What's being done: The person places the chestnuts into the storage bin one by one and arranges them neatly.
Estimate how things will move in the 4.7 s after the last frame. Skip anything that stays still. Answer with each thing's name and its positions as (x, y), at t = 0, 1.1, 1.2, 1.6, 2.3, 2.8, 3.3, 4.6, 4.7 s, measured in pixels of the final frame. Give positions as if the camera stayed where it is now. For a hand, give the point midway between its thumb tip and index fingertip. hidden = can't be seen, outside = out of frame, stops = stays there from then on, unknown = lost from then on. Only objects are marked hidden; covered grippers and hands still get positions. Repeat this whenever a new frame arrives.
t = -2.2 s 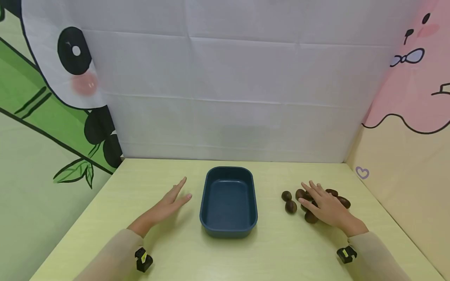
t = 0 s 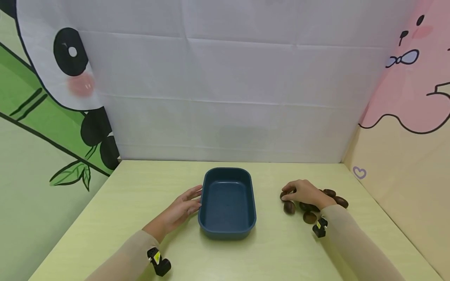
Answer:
brown chestnut: (284, 196) (262, 178) (256, 176) (230, 173) (216, 180) (216, 182) stops
right hand: (275, 194) (254, 177) (248, 175) (222, 173) (207, 178) (208, 181) (210, 177) (265, 190) (270, 194)

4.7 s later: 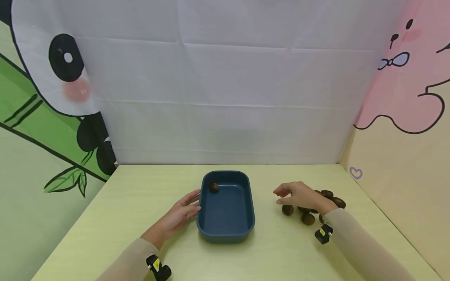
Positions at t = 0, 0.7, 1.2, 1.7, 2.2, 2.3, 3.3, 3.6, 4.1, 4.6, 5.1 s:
brown chestnut: (288, 209) (287, 208) (282, 199) (261, 185) (231, 179) (226, 180) (212, 193) (213, 193) (210, 196) stops
right hand: (268, 196) (277, 208) (272, 198) (251, 185) (222, 180) (217, 181) (202, 195) (203, 194) (204, 188) (224, 181) (262, 187)

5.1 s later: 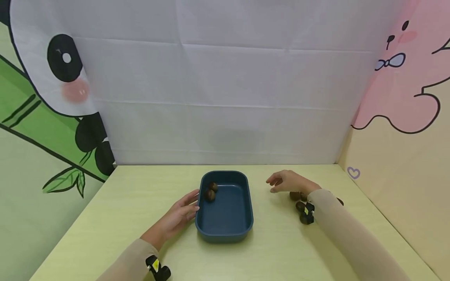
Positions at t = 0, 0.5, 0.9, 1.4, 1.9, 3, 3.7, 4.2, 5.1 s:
brown chestnut: (295, 196) (294, 195) (294, 194) (289, 190) (263, 184) (209, 203) stops
right hand: (262, 186) (282, 193) (283, 193) (279, 189) (253, 184) (202, 203) (199, 206) (200, 203) (222, 190)

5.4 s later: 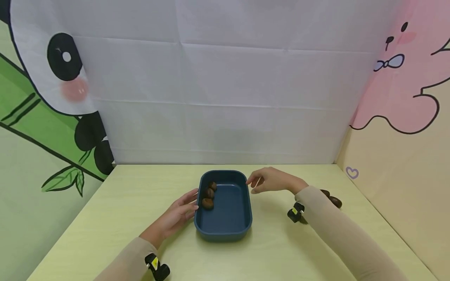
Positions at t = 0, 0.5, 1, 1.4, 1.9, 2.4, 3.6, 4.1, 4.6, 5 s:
brown chestnut: (300, 208) (300, 208) (298, 206) (298, 206) (286, 197) (255, 194) (208, 212) stops
right hand: (243, 189) (280, 199) (288, 205) (288, 204) (276, 197) (246, 196) (198, 216) (199, 214) (200, 213) (210, 206)

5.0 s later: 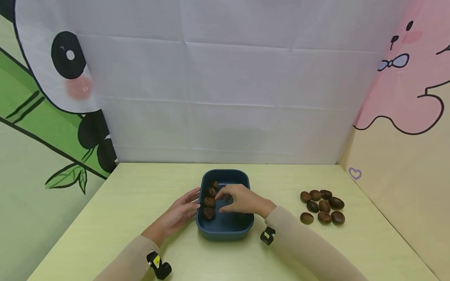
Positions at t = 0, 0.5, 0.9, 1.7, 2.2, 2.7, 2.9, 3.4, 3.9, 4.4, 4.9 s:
brown chestnut: (307, 219) (307, 219) (307, 219) (307, 218) (302, 214) (275, 203) (261, 201) (226, 215) (210, 224) stops
right hand: (212, 206) (244, 200) (277, 206) (296, 217) (292, 213) (265, 203) (252, 201) (217, 216) (201, 226) (202, 226) (203, 222)

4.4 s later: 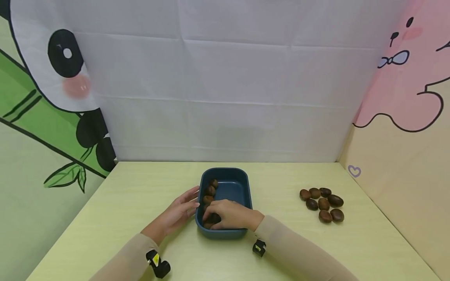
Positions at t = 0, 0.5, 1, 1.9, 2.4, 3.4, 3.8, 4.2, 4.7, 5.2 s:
brown chestnut: (304, 194) (304, 194) (304, 194) (304, 194) (305, 194) (282, 182) (254, 174) (230, 174) (223, 178) (222, 183)
right hand: (201, 224) (202, 221) (227, 201) (294, 189) (294, 194) (272, 182) (244, 175) (221, 175) (214, 177) (214, 182)

